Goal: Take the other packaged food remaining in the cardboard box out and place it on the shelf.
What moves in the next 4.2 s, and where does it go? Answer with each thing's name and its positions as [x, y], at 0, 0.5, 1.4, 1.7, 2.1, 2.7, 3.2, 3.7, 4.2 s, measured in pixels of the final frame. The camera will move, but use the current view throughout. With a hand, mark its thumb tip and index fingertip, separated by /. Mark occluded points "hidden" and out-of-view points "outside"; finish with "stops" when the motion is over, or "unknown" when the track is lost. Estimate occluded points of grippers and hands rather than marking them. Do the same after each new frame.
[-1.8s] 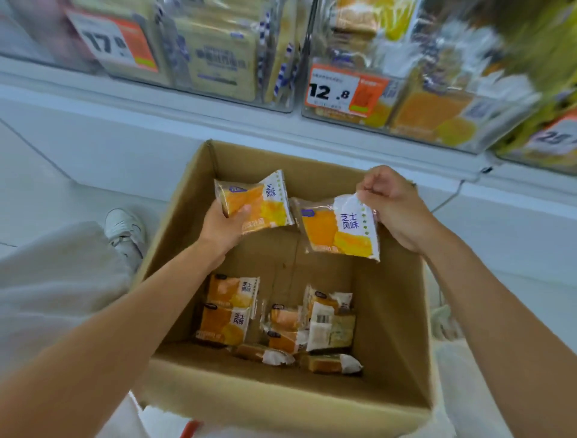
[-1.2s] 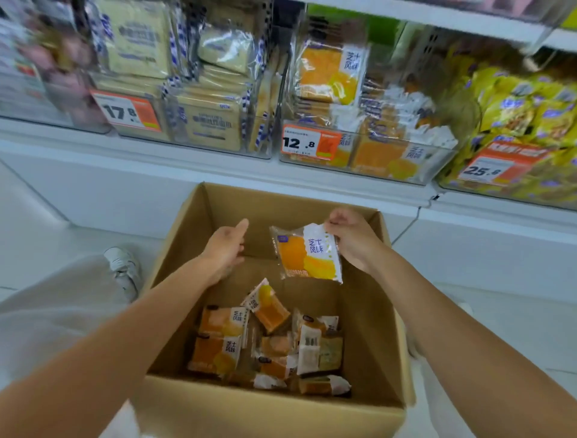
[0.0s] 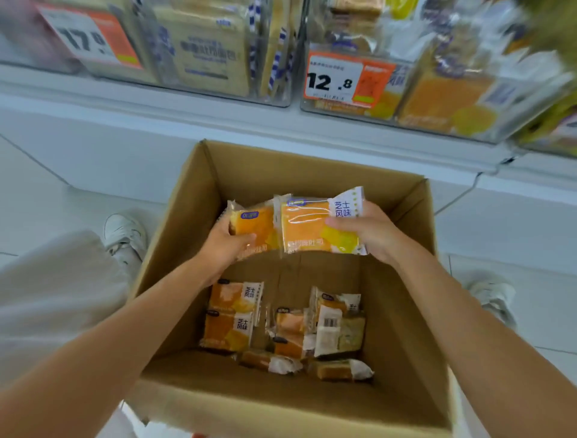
orange cheese toast packet: [320, 224] [378, 59] outside outside outside stops
orange cheese toast packet: [339, 332] [339, 332] [339, 332] [339, 332] [339, 332] [331, 331] [268, 226] [286, 264] [260, 250]
orange cheese toast packet: [334, 303] [334, 303] [334, 303] [334, 303] [334, 303] [334, 303] [334, 303] [334, 303] [301, 280]
left hand: [256, 231]/[254, 221] [369, 43]/[344, 9] [355, 15]/outside [353, 21]/outside [293, 164]/[294, 154] [254, 265]/[258, 262] [266, 232]/[266, 227] [276, 261]/[276, 256] [260, 242]/[254, 239]
right hand: [323, 226]/[327, 211] [398, 34]/[418, 10] outside outside [332, 175]/[327, 168] [322, 319]/[318, 311] [301, 248]/[299, 213] [316, 254]/[310, 241] [304, 276]/[305, 278]

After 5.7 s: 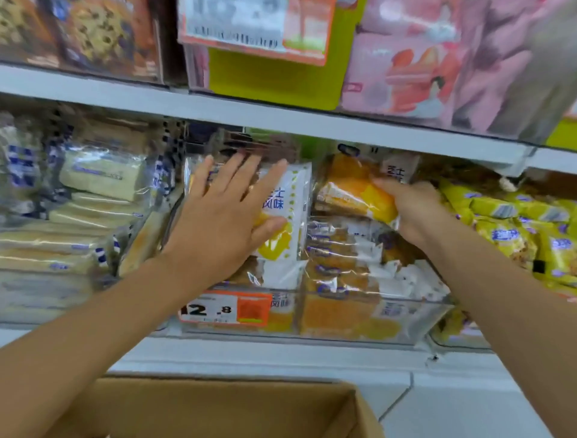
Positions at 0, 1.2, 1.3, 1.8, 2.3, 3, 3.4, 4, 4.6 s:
orange cheese toast packet: [362, 188] [331, 172] [330, 174] [335, 176] [345, 181] hidden hidden hidden hidden
left hand: [281, 214]/[275, 164] [279, 217]/[273, 167] [279, 216]/[273, 167] [279, 216]/[273, 166] [237, 237]/[240, 211] outside outside outside outside
right hand: [361, 167]/[384, 180] [309, 194]/[330, 138] [310, 196]/[330, 142] [314, 195]/[329, 142] [282, 242]/[296, 176] outside outside outside outside

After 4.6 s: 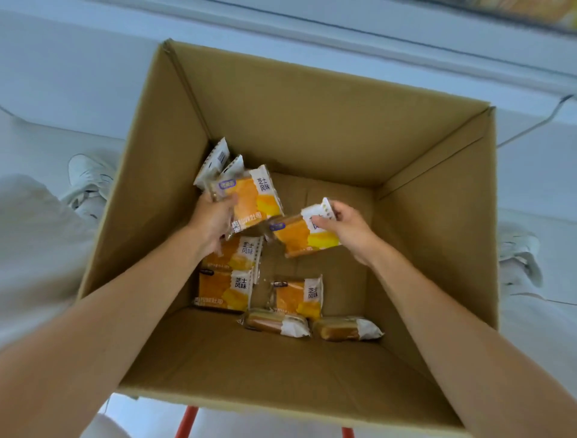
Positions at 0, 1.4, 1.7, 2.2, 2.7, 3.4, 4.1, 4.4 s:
orange cheese toast packet: [305, 230] outside outside outside outside outside stops
orange cheese toast packet: [297, 296] [297, 296] [297, 296] [297, 296] [297, 296] [297, 296] [298, 286] [292, 234]
left hand: [239, 197]/[238, 188] outside outside outside outside [357, 98]/[348, 82] [261, 216]/[256, 225] [292, 206]/[278, 213]
right hand: [312, 223]/[315, 212] outside outside outside outside [411, 91]/[421, 83] [301, 281]/[304, 274] [300, 223]/[301, 220]

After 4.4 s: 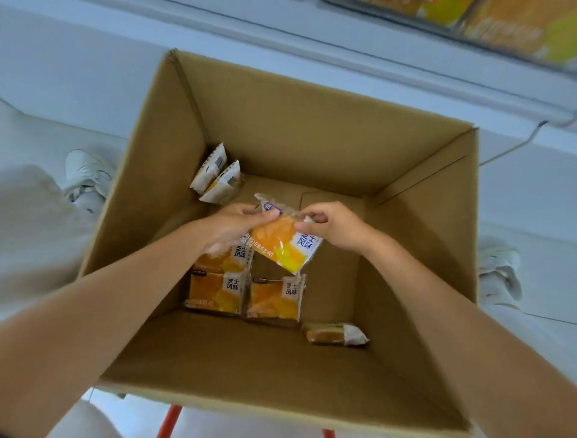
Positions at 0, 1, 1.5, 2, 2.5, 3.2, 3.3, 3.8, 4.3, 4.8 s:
orange cheese toast packet: [284, 238] [241, 209] hidden hidden hidden hidden hidden hidden hidden hidden
orange cheese toast packet: [275, 298] [292, 227] [417, 138] outside outside outside outside outside stops
orange cheese toast packet: [225, 257] [225, 257] [225, 257] [225, 257] [225, 257] [225, 257] [225, 257] [225, 257] [223, 252] [266, 225]
left hand: [285, 210]/[272, 216] [235, 182]/[244, 196] [394, 124]/[384, 120] outside outside outside outside [249, 188]/[245, 190] [216, 200]/[216, 200] [259, 210]/[244, 205]
right hand: [292, 228]/[294, 225] [309, 226]/[313, 207] [458, 94]/[411, 114] outside outside outside outside [316, 238]/[311, 226] [238, 262]/[242, 255] [286, 224]/[292, 216]

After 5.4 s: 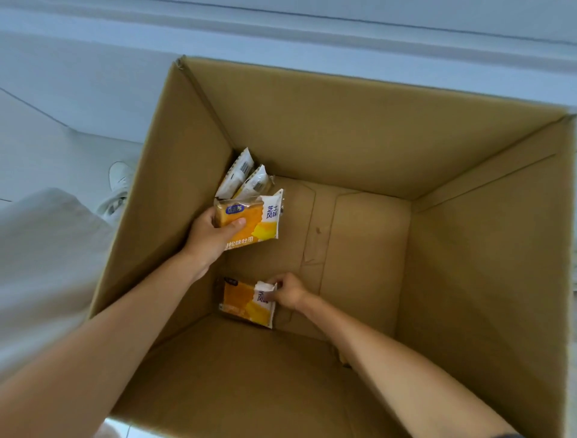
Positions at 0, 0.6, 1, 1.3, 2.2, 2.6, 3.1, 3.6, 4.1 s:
orange cheese toast packet: [250, 220] [274, 212] hidden hidden hidden hidden hidden hidden hidden
orange cheese toast packet: [248, 302] [346, 214] outside hidden hidden hidden hidden hidden hidden
orange cheese toast packet: [370, 355] [370, 355] [370, 355] [370, 355] [370, 355] [370, 355] [370, 355] [372, 357] [327, 278]
left hand: [244, 217]/[238, 207] [307, 164]/[323, 183] unknown
right hand: [263, 299]/[266, 285] [379, 179]/[367, 174] unknown

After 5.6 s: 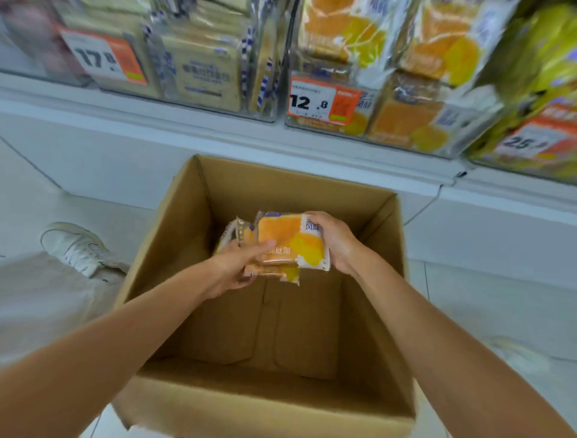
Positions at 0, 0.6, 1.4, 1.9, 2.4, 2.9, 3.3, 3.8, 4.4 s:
orange cheese toast packet: [292, 239] [441, 92] [444, 52] [446, 47] [441, 58] [447, 64] stops
orange cheese toast packet: [243, 251] [243, 251] [243, 251] [243, 251] [243, 251] [243, 251] [243, 251] [243, 258] [277, 240]
left hand: [275, 239]/[268, 249] [458, 41]/[427, 56] [439, 71]/outside [425, 76]/outside [429, 83]/outside [415, 81]/[415, 3] [278, 188]/[268, 185] [223, 254]/[211, 252] [256, 232]/[246, 226]
right hand: [309, 219]/[301, 219] [461, 78]/[501, 40] [455, 42]/[490, 21] [450, 63]/outside [448, 68]/[487, 17] [430, 86]/[468, 36] [314, 209]/[318, 193] [258, 261]/[269, 255] [292, 236]/[288, 223]

